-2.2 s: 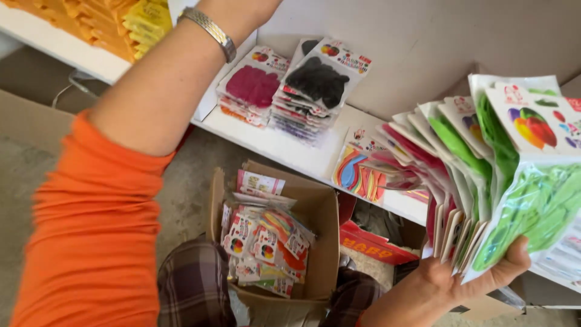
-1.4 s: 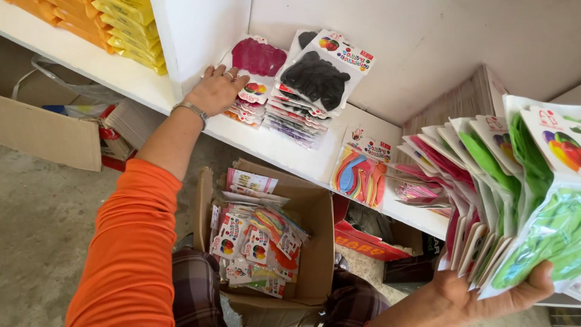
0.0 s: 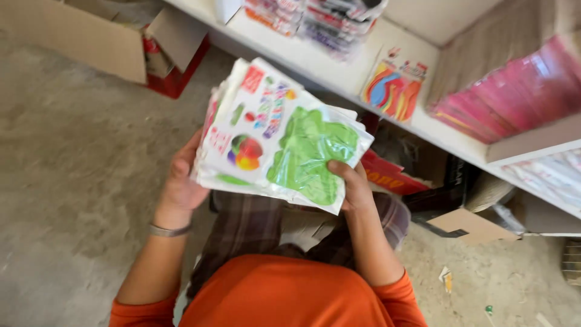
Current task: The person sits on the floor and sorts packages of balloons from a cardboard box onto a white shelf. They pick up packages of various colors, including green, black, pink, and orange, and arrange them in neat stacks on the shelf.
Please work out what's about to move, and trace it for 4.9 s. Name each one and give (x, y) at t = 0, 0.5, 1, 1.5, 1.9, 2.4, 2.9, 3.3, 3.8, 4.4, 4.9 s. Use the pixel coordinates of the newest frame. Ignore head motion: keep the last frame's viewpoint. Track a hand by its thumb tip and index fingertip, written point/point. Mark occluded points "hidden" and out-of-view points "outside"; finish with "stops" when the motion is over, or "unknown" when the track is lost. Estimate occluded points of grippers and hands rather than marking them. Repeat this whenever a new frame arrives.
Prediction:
stack of green and pink balloon packs: (283, 138) (262, 176) (264, 197) (267, 191) (253, 198) (269, 179) (266, 185) (273, 196) (269, 201) (296, 180) (382, 157)
left hand: (175, 160)/(210, 115) (228, 231)/(180, 165) (230, 216)/(201, 172) (239, 224)/(208, 180) (232, 182)/(225, 160) (253, 155)/(243, 145) (260, 160)/(255, 139) (270, 178)/(264, 141) (231, 222)/(212, 188) (272, 166)/(252, 129) (337, 181)/(344, 133)
right hand: (333, 166)/(327, 142) (303, 199)/(314, 166) (300, 220)/(323, 180) (294, 225)/(301, 189) (330, 193)/(308, 179) (331, 167)/(300, 173) (305, 168)/(289, 162) (294, 183)/(296, 168) (291, 188)/(297, 171) (323, 175)/(315, 164) (359, 147)/(341, 132)

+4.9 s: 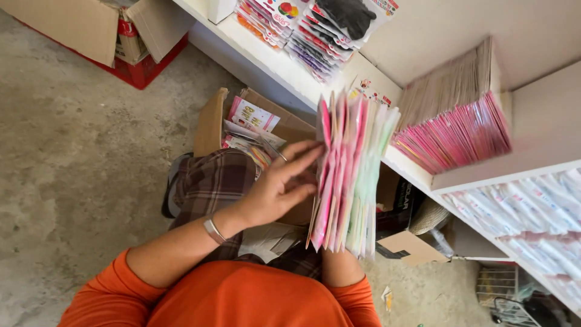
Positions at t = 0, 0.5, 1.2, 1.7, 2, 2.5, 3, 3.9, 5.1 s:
stack of green and pink balloon packs: (352, 173) (363, 169) (407, 81) outside outside outside outside outside hidden
black balloon pack: (352, 16) (352, 16) (352, 16) (352, 16) (352, 16) (352, 16) (352, 16) outside hidden
left hand: (314, 189)/(324, 148) (341, 203)/(343, 147) (355, 94)/(362, 49) outside outside outside/(249, 18) outside (278, 6)/outside unknown
right hand: (332, 163)/(316, 148) (352, 185)/(350, 158) (376, 99)/(391, 72) outside outside outside (399, 29)/(390, 38) outside (361, 119)/(357, 114)

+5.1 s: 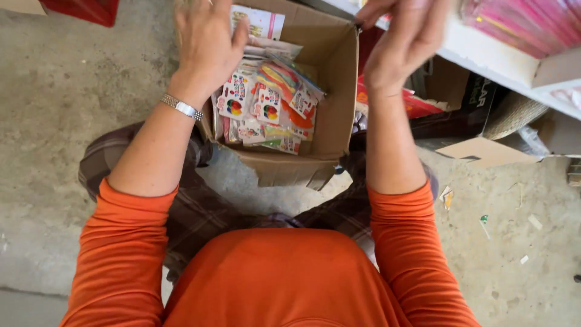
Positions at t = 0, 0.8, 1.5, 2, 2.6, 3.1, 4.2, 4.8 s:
orange balloon packs: hidden hidden hidden hidden (304, 104) (294, 102) (348, 93) (347, 90)
right hand: outside (256, 83)/(254, 72) (247, 71)/(246, 59) (241, 69)/(241, 57) (319, 99)/(322, 94) (312, 121)/(308, 105) (383, 84)/(378, 80) (378, 83)/(381, 79)

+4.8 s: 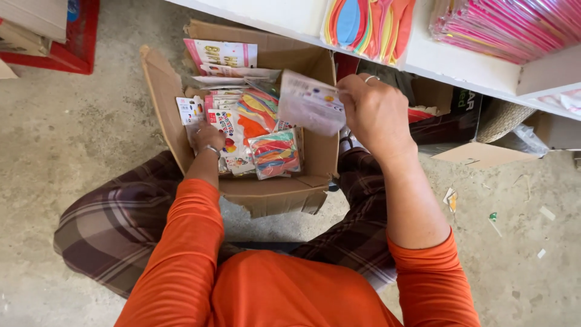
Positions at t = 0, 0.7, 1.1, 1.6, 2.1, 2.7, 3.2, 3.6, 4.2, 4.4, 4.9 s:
orange balloon packs: (311, 104) (236, 67) (152, 43) (148, 45) (127, 21) (153, 37) (173, 49) (189, 59) (283, 51) (346, 18) outside
blue foil balloon pack: hidden (272, 107) (272, 107) (272, 107) (261, 124) (260, 109) (279, 92) (264, 113) stops
grey balloon pack: hidden hidden (191, 77) (214, 78) (197, 76) (184, 66) (184, 66) hidden hidden hidden hidden
left hand: (227, 134)/(202, 125) (233, 62)/(222, 64) (132, 41)/(108, 20) (139, 43)/(106, 14) (145, 47)/(105, 19) (142, 48)/(133, 39) (138, 45)/(134, 34) (166, 54)/(163, 29) outside outside outside
right hand: (342, 94)/(343, 90) (248, 70)/(249, 52) (261, 58)/(254, 53) (261, 129)/(252, 114) (254, 123)/(255, 89) (256, 138)/(270, 95) (286, 103)/(292, 96) (247, 104)/(253, 95) (415, 31)/(363, 14) (443, 34)/outside outside

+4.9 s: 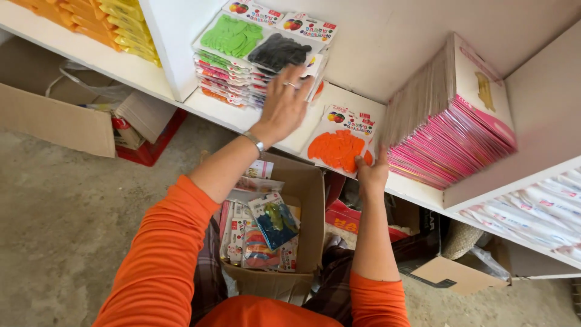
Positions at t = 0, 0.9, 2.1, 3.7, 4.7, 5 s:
black balloon pack: (287, 47) (285, 53) (260, 47) (229, 32) outside outside
black balloon pack: hidden (300, 69) hidden hidden (310, 44) (306, 45)
orange balloon packs: (341, 142) (338, 140) (328, 128) stops
left hand: (307, 103)/(313, 78) (274, 74)/(279, 75) (233, 81)/(238, 80) (238, 72)/(219, 56) (277, 89)/(281, 61) (291, 92)/(292, 73)
right hand: (358, 157)/(376, 144) (349, 157)/(364, 146) (316, 94)/(318, 73) unknown

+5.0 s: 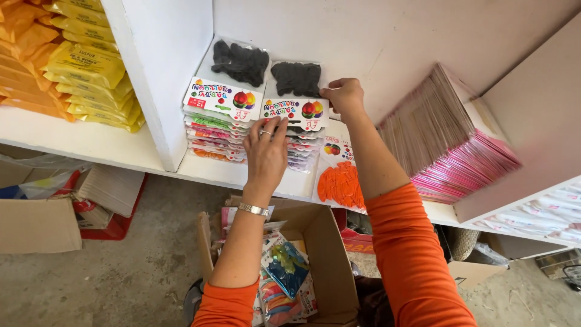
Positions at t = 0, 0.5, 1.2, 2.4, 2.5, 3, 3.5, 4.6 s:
black balloon pack: (296, 93) (302, 94) (264, 119) (226, 77) (229, 79) (235, 78) (235, 78) hidden
black balloon pack: hidden hidden hidden (302, 99) (302, 99) (299, 102) (353, 110) (223, 71)
left hand: (286, 140)/(285, 121) (292, 135)/(288, 118) (228, 117)/(222, 102) (241, 126)/(229, 104) (243, 127)/(231, 106) (280, 134)/(280, 122) (339, 157)/(338, 151) (227, 121)/(220, 99)
right hand: (324, 91)/(331, 87) (329, 85)/(331, 78) (297, 89)/(291, 76) (254, 74)/(260, 53) (257, 74)/(261, 59) (324, 105)/(332, 113) (352, 141)/(349, 140) (253, 68)/(258, 47)

